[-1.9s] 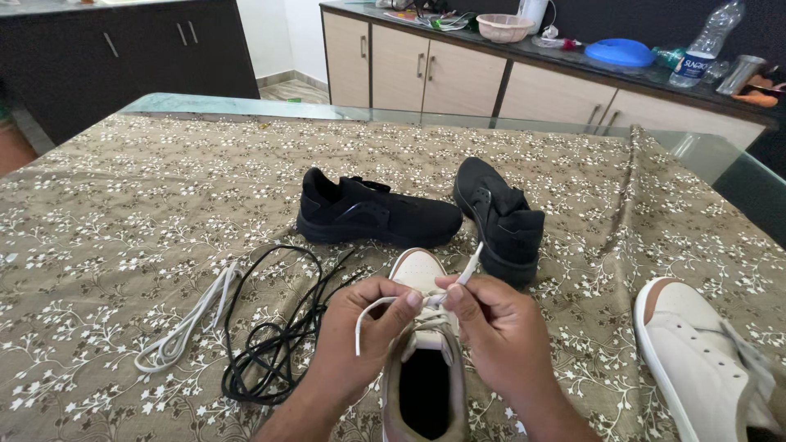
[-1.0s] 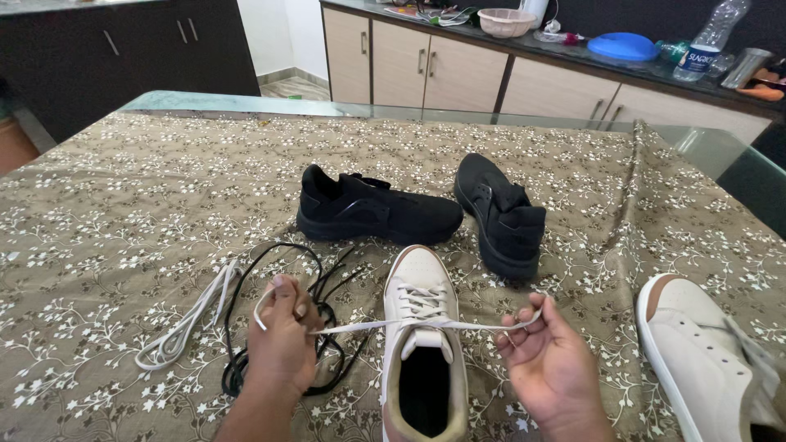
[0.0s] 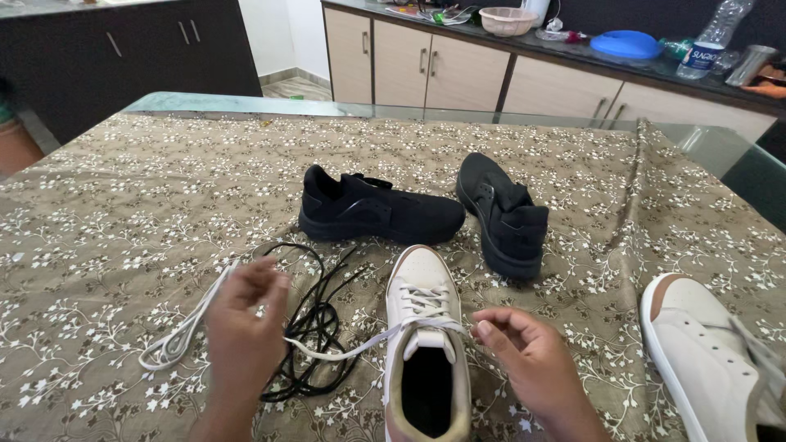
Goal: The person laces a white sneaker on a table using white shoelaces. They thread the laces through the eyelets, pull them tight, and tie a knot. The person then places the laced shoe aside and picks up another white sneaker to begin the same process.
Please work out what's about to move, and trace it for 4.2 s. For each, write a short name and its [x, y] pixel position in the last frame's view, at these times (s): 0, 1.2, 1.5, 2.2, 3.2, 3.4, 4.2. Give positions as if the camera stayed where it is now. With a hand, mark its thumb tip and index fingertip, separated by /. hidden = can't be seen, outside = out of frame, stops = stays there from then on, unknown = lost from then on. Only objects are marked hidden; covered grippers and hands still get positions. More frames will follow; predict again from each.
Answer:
white shoelace: [421, 319] [426, 317] [429, 311] [432, 300] [442, 302] [434, 295] [425, 300]
left hand: [287, 281]/[278, 267] [320, 289]/[334, 310] [317, 258]/[336, 267] [394, 262]/[408, 258] [438, 312]/[444, 289] [430, 295]/[431, 283] [436, 301]/[421, 296]
right hand: [485, 327]/[476, 320] [519, 319]/[497, 334] [540, 292]/[514, 319] [519, 261]/[491, 286] [444, 298]/[441, 293] [440, 307]/[433, 294] [434, 284]/[428, 285]

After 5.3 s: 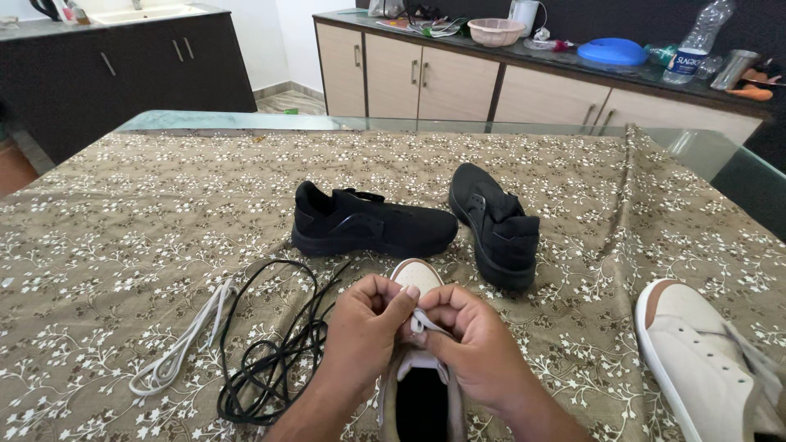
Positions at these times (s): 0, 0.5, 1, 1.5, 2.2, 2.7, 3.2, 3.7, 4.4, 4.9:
white sneaker with tan trim: [420, 359] [420, 359] [420, 359] [420, 359] [420, 359] [420, 359] [422, 350] [420, 351] [433, 343] [433, 329]
white shoelace: [421, 320] [426, 318] [417, 326] [418, 331] [419, 335] [418, 330] [418, 330] [418, 330] [430, 326] [422, 304]
left hand: [411, 291]/[407, 300] [412, 297]/[408, 308] [382, 307]/[381, 315] [361, 304]/[365, 314] [347, 314]/[352, 325] [377, 270]/[370, 249] [410, 295]/[406, 268] [372, 302]/[386, 284] [446, 365]/[393, 281] [436, 349]/[373, 256]
right hand: [415, 332]/[419, 310] [426, 319]/[424, 309] [471, 321]/[461, 319] [499, 326]/[489, 322] [509, 339]/[500, 331] [463, 279]/[458, 257] [434, 303]/[425, 287] [442, 297]/[433, 283] [466, 303]/[454, 281] [473, 299]/[468, 261]

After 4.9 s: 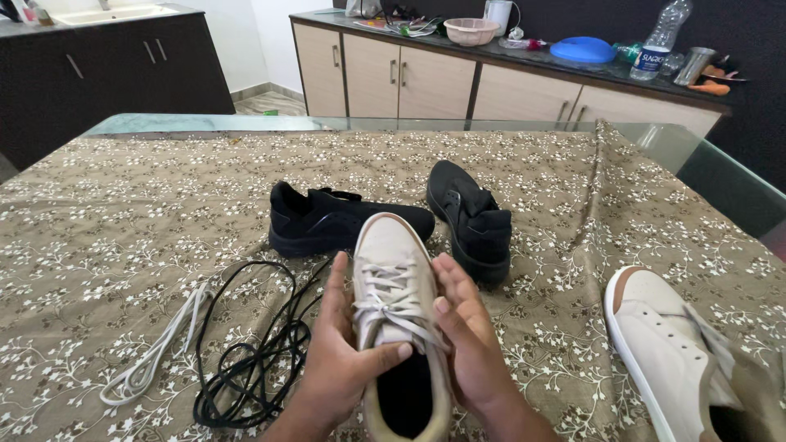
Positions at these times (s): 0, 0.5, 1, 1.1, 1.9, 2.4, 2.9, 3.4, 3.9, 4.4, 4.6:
white sneaker with tan trim: [398, 325] [373, 278] [575, 195] [581, 207] [544, 238] [533, 240] stops
white sneaker with tan trim: [678, 356] [678, 356] [678, 356] [678, 356] [678, 356] [678, 356] [678, 356] [701, 358] [588, 287] [394, 345] [391, 345]
white shoelace: [392, 302] [368, 260] [582, 174] [587, 181] [537, 208] stops
left hand: [405, 345]/[344, 257] [370, 306]/[304, 231] [380, 314]/[368, 293] [386, 317]/[373, 295] [377, 310]/[367, 296] [379, 311]/[369, 298] [384, 317]/[377, 305] [385, 318]/[376, 305] [380, 302]/[372, 283] [357, 295]/[347, 263] [358, 295]/[343, 263]
right hand: [441, 295]/[438, 259] [431, 355]/[424, 302] [595, 262]/[602, 242] [604, 250]/[601, 238] [598, 263]/[595, 267] [568, 299]/[601, 280] [718, 342]/[747, 332] [751, 351]/[741, 345] [638, 298]/[628, 289] [442, 303]/[426, 326] [456, 262]/[433, 292]

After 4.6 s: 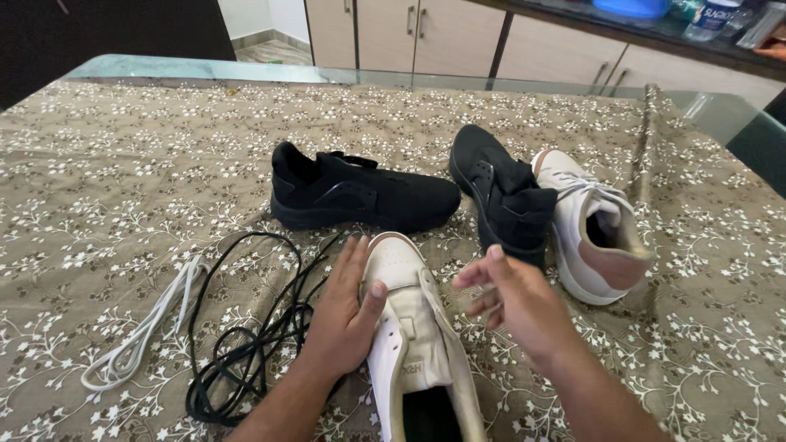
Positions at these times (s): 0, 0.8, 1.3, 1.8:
left hand: [379, 282]/[363, 242] [390, 311]/[404, 281] [368, 310]/[403, 303] [379, 310]/[373, 279]
right hand: [499, 251]/[465, 281] [444, 266]/[444, 255] [450, 264]/[447, 250] [454, 259]/[448, 260]

